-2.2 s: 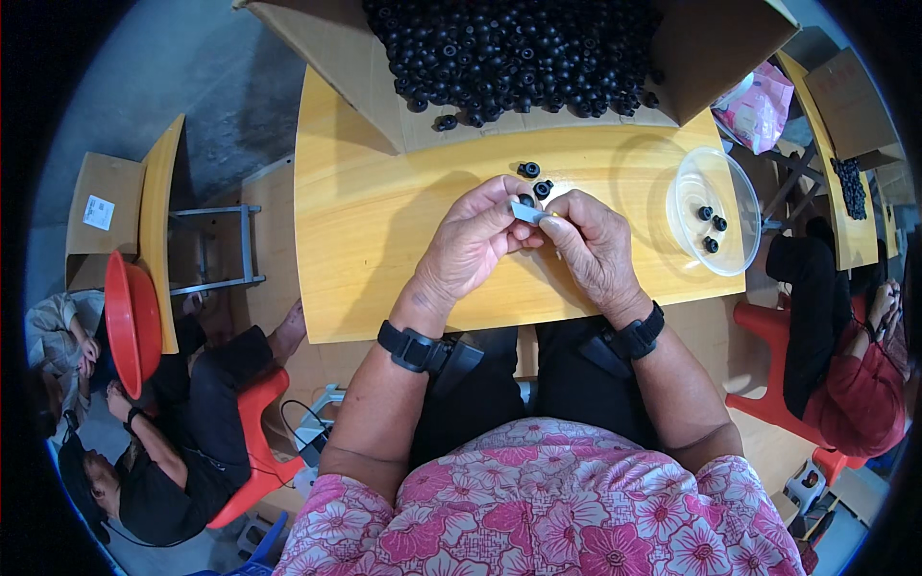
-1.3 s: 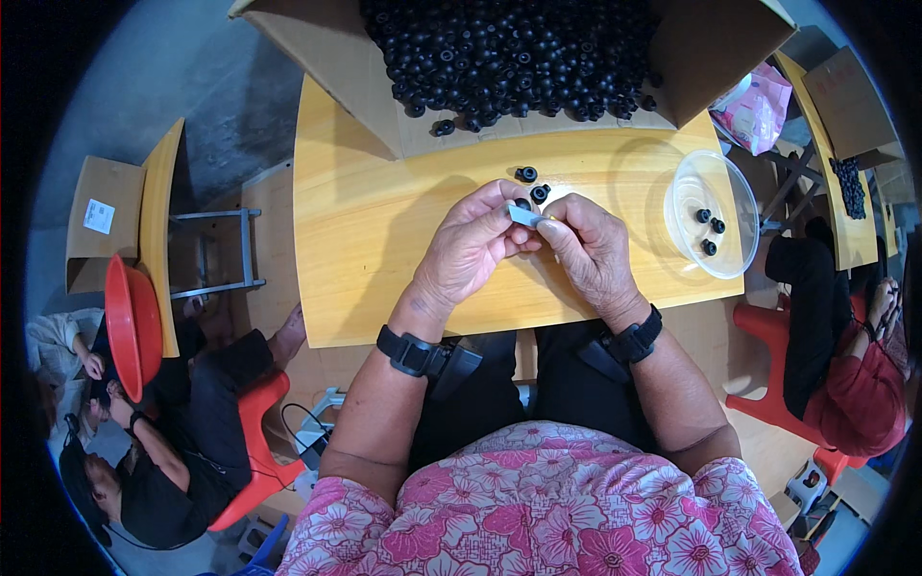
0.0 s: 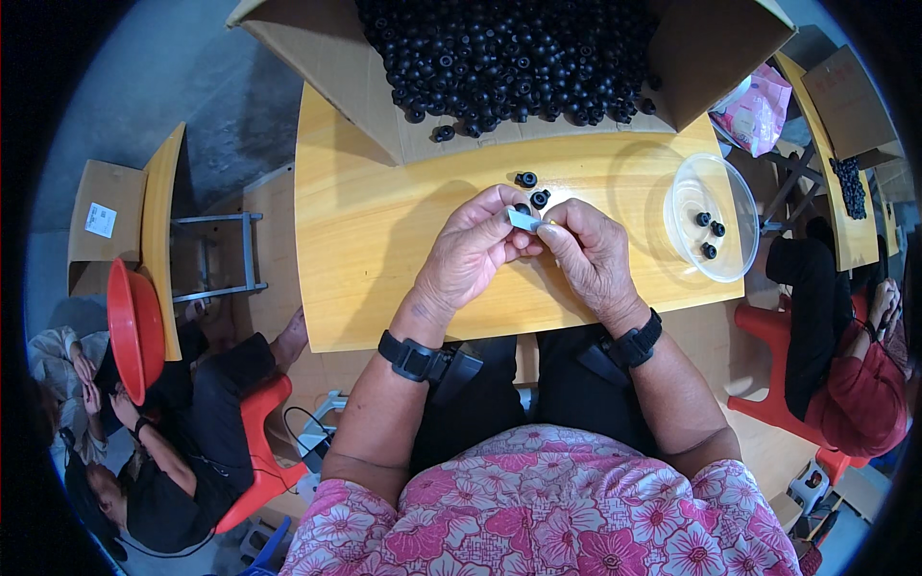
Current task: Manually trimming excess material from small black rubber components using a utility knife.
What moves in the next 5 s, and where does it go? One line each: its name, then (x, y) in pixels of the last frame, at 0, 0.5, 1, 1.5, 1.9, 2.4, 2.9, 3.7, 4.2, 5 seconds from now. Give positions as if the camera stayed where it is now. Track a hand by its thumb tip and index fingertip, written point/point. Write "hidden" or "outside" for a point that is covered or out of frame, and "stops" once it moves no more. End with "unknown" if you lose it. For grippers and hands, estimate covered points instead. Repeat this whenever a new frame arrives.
yellow-handled utility knife: (540, 225) (540, 225) (540, 225) (555, 208) (542, 222) (541, 222) (540, 222) (541, 222) (572, 211) (574, 215)
small black rubber component: (520, 210) (520, 211) (520, 210) (517, 209) (518, 207) (520, 207) (519, 208) (519, 207) (524, 214) (534, 223)
left hand: (508, 208)/(525, 200) (507, 213)/(525, 200) (506, 212)/(525, 199) (503, 203)/(525, 198) (505, 206)/(525, 198) (505, 209)/(524, 198) (504, 209)/(524, 199) (505, 207)/(525, 199) (511, 206)/(526, 206) (524, 218)/(535, 212)
right hand: (542, 228)/(544, 233) (541, 228)/(543, 234) (540, 227)/(542, 232) (559, 208)/(556, 218) (543, 223)/(544, 229) (539, 225)/(542, 229) (538, 226)/(543, 231) (540, 224)/(541, 229) (539, 221)/(556, 228) (539, 224)/(551, 228)

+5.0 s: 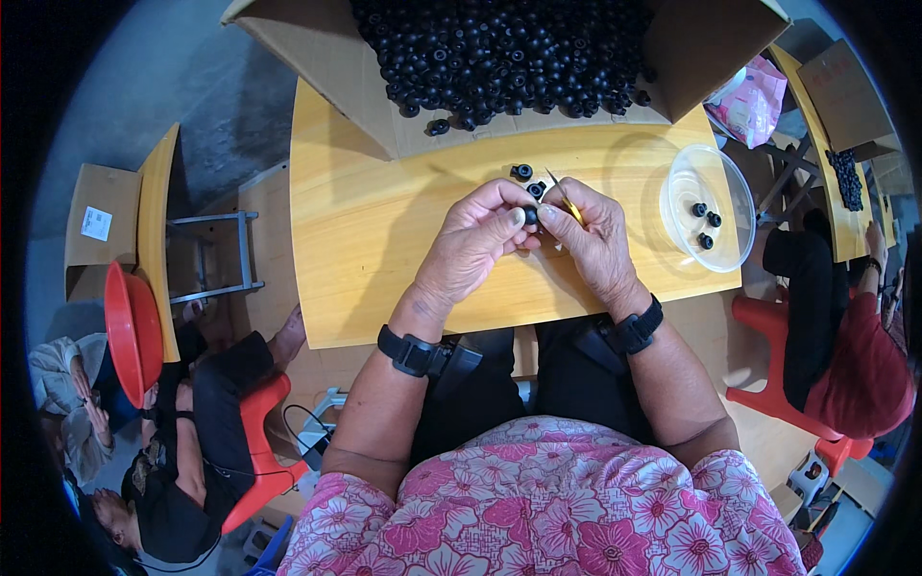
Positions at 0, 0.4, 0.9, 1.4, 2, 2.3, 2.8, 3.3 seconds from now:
yellow-handled utility knife: (571, 206) (567, 206) (548, 211) (542, 217) stops
small black rubber component: (530, 215) (531, 215) (516, 204) stops
left hand: (521, 210)/(532, 204) (522, 212)/(533, 206) (503, 197)/(520, 195) stops

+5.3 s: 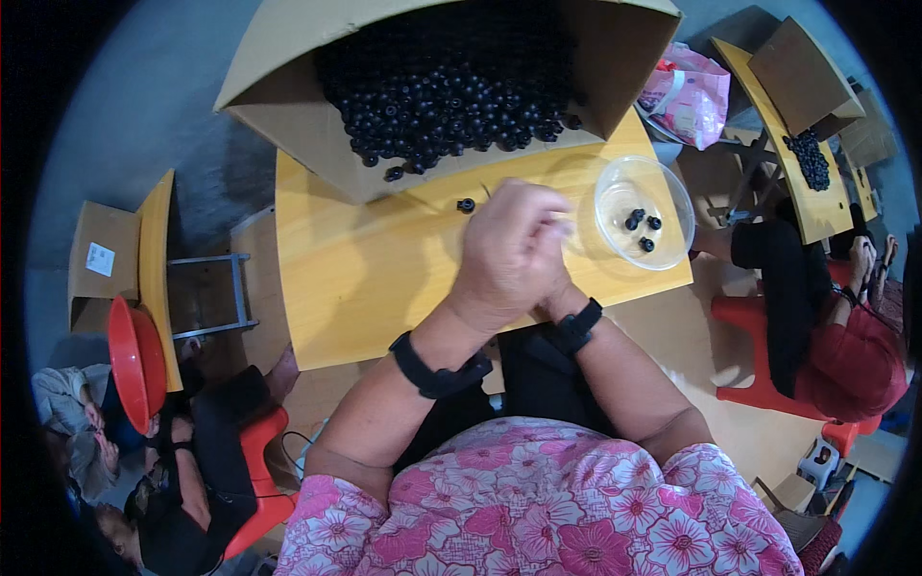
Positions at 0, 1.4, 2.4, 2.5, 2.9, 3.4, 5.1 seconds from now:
yellow-handled utility knife: hidden (496, 237) (509, 236) (507, 237) (484, 242) (478, 252) (474, 250)
small black rubber component: (465, 204) (461, 246) (473, 245) (471, 247) (451, 238) stops
left hand: (548, 225)/(554, 200) (468, 257)/(461, 225) (468, 255)/(471, 245) (468, 256)/(471, 245) (440, 243)/(451, 233) (438, 245)/(451, 231) (444, 249)/(454, 232)
right hand: (494, 215)/(486, 221) (468, 253)/(476, 242) (477, 251)/(487, 250) (478, 250)/(486, 252) (483, 244)/(484, 252) (468, 259)/(477, 254) (467, 254)/(477, 253)

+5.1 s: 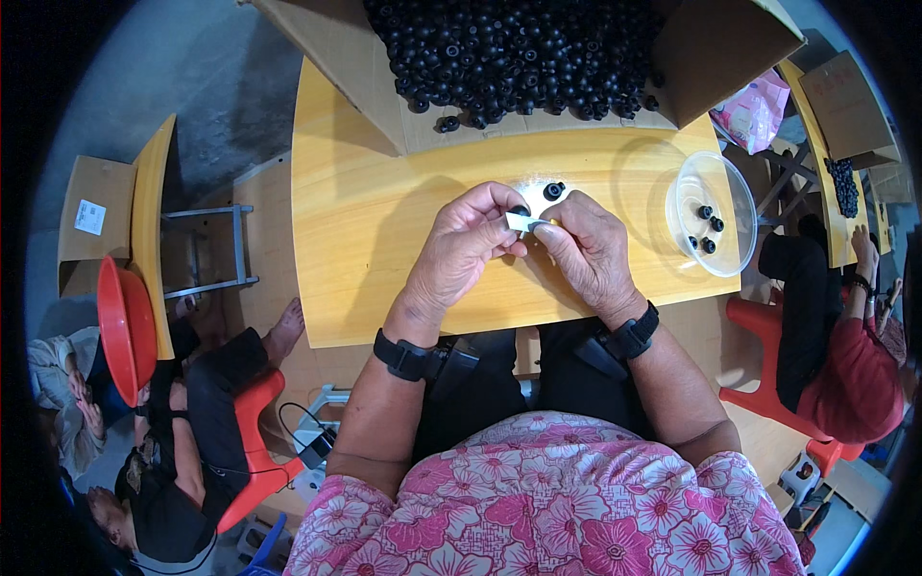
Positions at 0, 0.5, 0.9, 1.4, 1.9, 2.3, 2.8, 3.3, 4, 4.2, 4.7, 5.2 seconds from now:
yellow-handled utility knife: (543, 225) (542, 225) (543, 224) (569, 204) (571, 211) (571, 212) (559, 213) (545, 225) (543, 224) (552, 208) (558, 213) (562, 213)
left hand: (512, 219)/(521, 201) (512, 219)/(521, 201) (512, 222)/(520, 208) (510, 217)/(520, 206) (523, 227)/(532, 219) (527, 230)/(536, 219) (514, 219)/(524, 207) (512, 218)/(525, 206) (510, 219)/(521, 210) (509, 218)/(521, 209) (516, 222)/(528, 213) (524, 226)/(534, 215)
right hand: (536, 229)/(544, 228) (536, 229)/(544, 228) (537, 227)/(544, 229) (551, 212)/(561, 219) (534, 230)/(559, 230) (537, 228)/(560, 229) (554, 223)/(555, 231) (535, 234)/(546, 231) (534, 233)/(543, 231) (543, 217)/(550, 221) (529, 228)/(546, 225) (535, 225)/(548, 228)

